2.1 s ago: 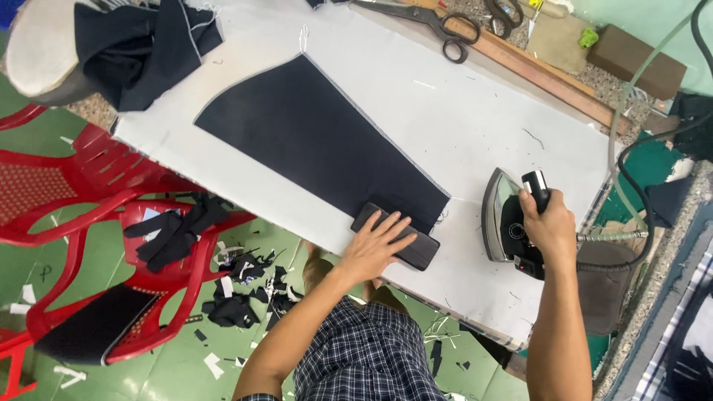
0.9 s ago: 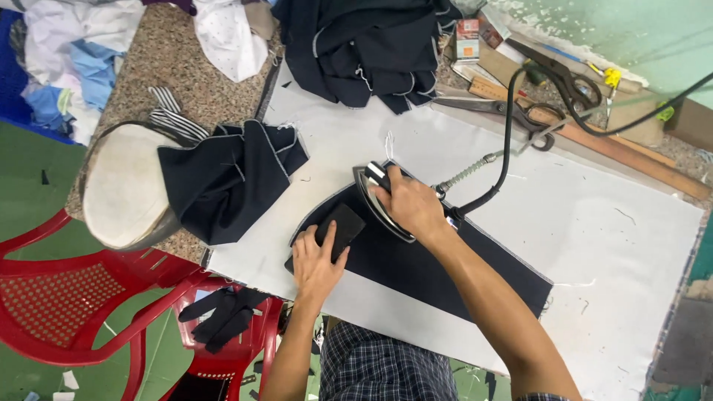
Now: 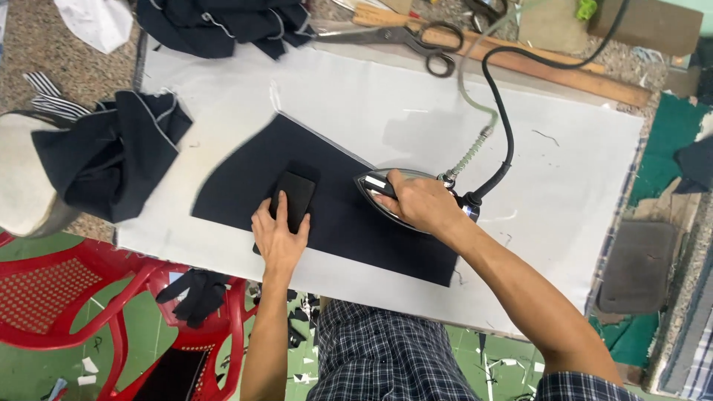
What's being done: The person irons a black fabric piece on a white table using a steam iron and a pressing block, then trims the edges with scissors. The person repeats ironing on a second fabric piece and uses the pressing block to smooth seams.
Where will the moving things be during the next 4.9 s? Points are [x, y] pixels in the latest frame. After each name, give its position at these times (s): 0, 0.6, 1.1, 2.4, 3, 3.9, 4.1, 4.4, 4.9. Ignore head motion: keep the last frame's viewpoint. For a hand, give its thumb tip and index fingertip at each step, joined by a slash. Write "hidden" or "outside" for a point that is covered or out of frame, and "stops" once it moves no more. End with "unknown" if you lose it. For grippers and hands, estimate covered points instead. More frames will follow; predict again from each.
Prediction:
black and silver steam iron: [407, 199] [460, 222] [494, 238] [400, 257] [456, 271] [549, 243] [550, 233] [560, 236] [562, 236]
dark rectangular pressing block: [287, 209] [291, 216] [291, 215] [304, 221] [300, 221] [430, 245] [431, 242] [387, 181] [323, 163]
left hand: [305, 214]/[283, 192] [315, 219]/[291, 199] [314, 219]/[290, 200] [312, 239]/[310, 209] [310, 238]/[313, 210] [437, 268]/[455, 246] [435, 265]/[452, 244] [393, 205]/[406, 178] [321, 183]/[308, 152]
right hand: [378, 199]/[395, 187] [440, 227]/[452, 214] [482, 238]/[495, 226] [395, 239]/[414, 245] [473, 255]/[485, 269] [575, 216]/[592, 228] [568, 240]/[601, 230] [532, 253]/[561, 230] [429, 61]/[420, 40]

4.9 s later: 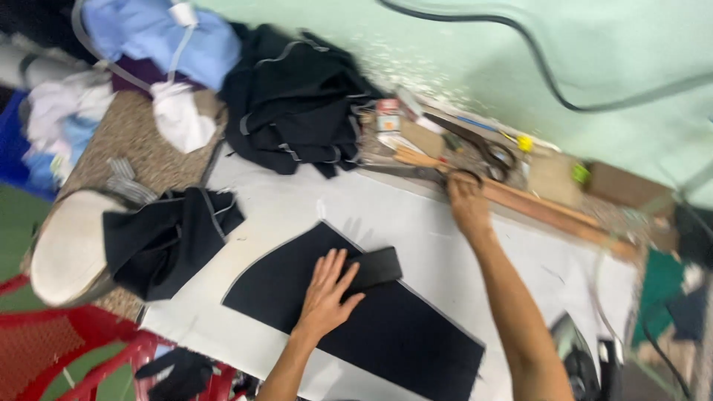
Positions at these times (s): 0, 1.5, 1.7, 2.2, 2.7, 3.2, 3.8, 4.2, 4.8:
large tailor's scissors: [429, 174] [397, 221] [399, 220] [403, 221] [492, 350] outside outside outside outside
left hand: [360, 291]/[354, 262] [280, 286]/[255, 269] [279, 285]/[254, 269] [278, 285]/[254, 269] [308, 303]/[290, 283] outside/[439, 372] outside/[461, 399] outside outside
right hand: [458, 193]/[453, 177] [416, 243]/[419, 227] [421, 243]/[425, 225] [419, 247]/[427, 228] [489, 381]/[479, 372] outside outside outside outside

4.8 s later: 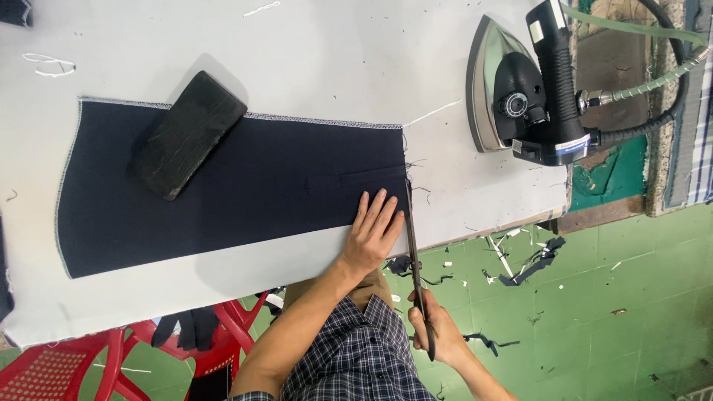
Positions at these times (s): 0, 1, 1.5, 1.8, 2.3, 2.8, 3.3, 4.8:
large tailor's scissors: [416, 270] [410, 234] [416, 245] [410, 224] [421, 225] [342, 46] [300, 23] [368, 304]
left hand: [398, 213]/[401, 214] [400, 219]/[402, 216] [398, 217]/[402, 216] [398, 219]/[401, 216] [398, 218]/[402, 215] [393, 232]/[394, 225] [276, 199]/[256, 180] [251, 152]/[211, 103]
right hand: [411, 307]/[408, 304] [409, 274]/[402, 269] [421, 284]/[407, 277] [412, 262]/[402, 257] [417, 261]/[411, 257] [368, 109]/[387, 62] [335, 96]/[344, 60] [338, 323]/[332, 322]

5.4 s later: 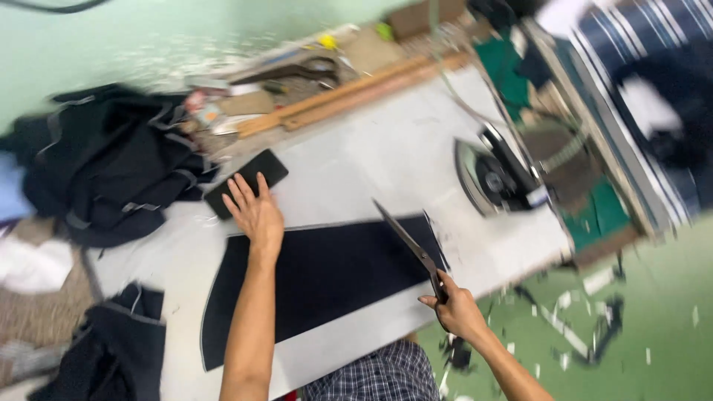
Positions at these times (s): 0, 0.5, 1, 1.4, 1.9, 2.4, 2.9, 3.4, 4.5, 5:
black and silver steam iron: [497, 175] [497, 175] [497, 175] [497, 175] [497, 175] [497, 175] [497, 175] [475, 193] [454, 170] [456, 160]
dark rectangular pressing block: [246, 184] [221, 187] stops
large tailor's scissors: [421, 254] [327, 147] [311, 168] stops
folded black fabric sleeve: [315, 278] [315, 278] [321, 276] [259, 362] outside [226, 398] [226, 398] hidden hidden hidden
black fabric sleeve with cuff slit: [114, 351] [114, 351] [114, 351] [114, 351] [114, 351] [114, 351] [114, 351] [114, 351] [114, 351] [113, 368]
left hand: [277, 201]/[262, 178] [288, 353]/[276, 348] [248, 359]/[241, 353] outside outside outside outside [350, 319]/[330, 302] [313, 295]/[293, 280] [154, 385]/[126, 386]
right hand: [422, 299]/[435, 272] [361, 167]/[348, 148] [363, 294]/[361, 257] [349, 307]/[318, 302] [234, 320]/[220, 326] [298, 342]/[285, 338] [342, 352]/[336, 341] [484, 206]/[497, 185] [457, 165]/[468, 151] [308, 222]/[306, 204]

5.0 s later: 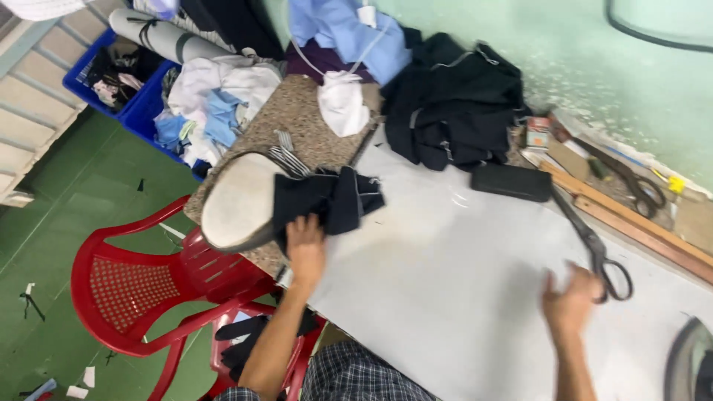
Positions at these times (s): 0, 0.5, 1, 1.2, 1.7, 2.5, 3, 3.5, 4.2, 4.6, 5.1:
black and silver steam iron: [693, 368] [693, 368] [693, 368] [703, 376] outside stops
black fabric sleeve with cuff slit: [323, 203] [369, 218] [480, 261] [484, 274] [565, 383] [557, 377] outside [607, 351] [525, 292] [510, 292] [505, 284]
left hand: [328, 240]/[319, 221] [384, 279]/[384, 258] [412, 292]/[418, 285] [414, 294]/[410, 290] [534, 396]/[536, 381] outside [609, 382]/[610, 400] [508, 214]/[545, 213] [388, 288]/[410, 287] [382, 295]/[396, 282] [456, 314]/[454, 286]
right hand: [548, 274]/[567, 263] [459, 263]/[453, 270] [684, 394]/[702, 387] outside outside outside outside/[543, 385] outside outside/[598, 399] outside [538, 388]/[557, 373]

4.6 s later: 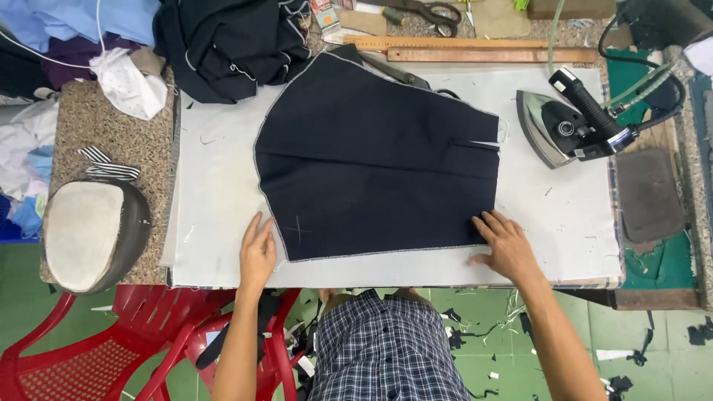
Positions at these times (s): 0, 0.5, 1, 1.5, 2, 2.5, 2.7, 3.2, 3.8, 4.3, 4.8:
black and silver steam iron: [566, 125] [566, 125] [556, 127] [566, 180] [509, 229] [255, 180] [246, 165] [252, 227] [257, 232] [258, 238] [263, 256]
left hand: [269, 236]/[273, 217] [342, 212]/[328, 189] [392, 213]/[376, 188] [514, 241]/[507, 211] [236, 200]/[209, 200] [214, 220]/[195, 208] [212, 222]/[189, 209] [213, 226]/[193, 212] [222, 308]/[210, 286] [188, 287]/[180, 275] [187, 245]/[168, 233]
right hand: [472, 258]/[476, 220] [441, 228]/[449, 207] [577, 140]/[586, 110] [566, 150]/[578, 152] [500, 210]/[512, 192] [235, 169]/[261, 160] [225, 150]/[249, 140] [234, 210]/[259, 202] [229, 216]/[255, 213] [232, 225]/[256, 209] [241, 240]/[266, 234]

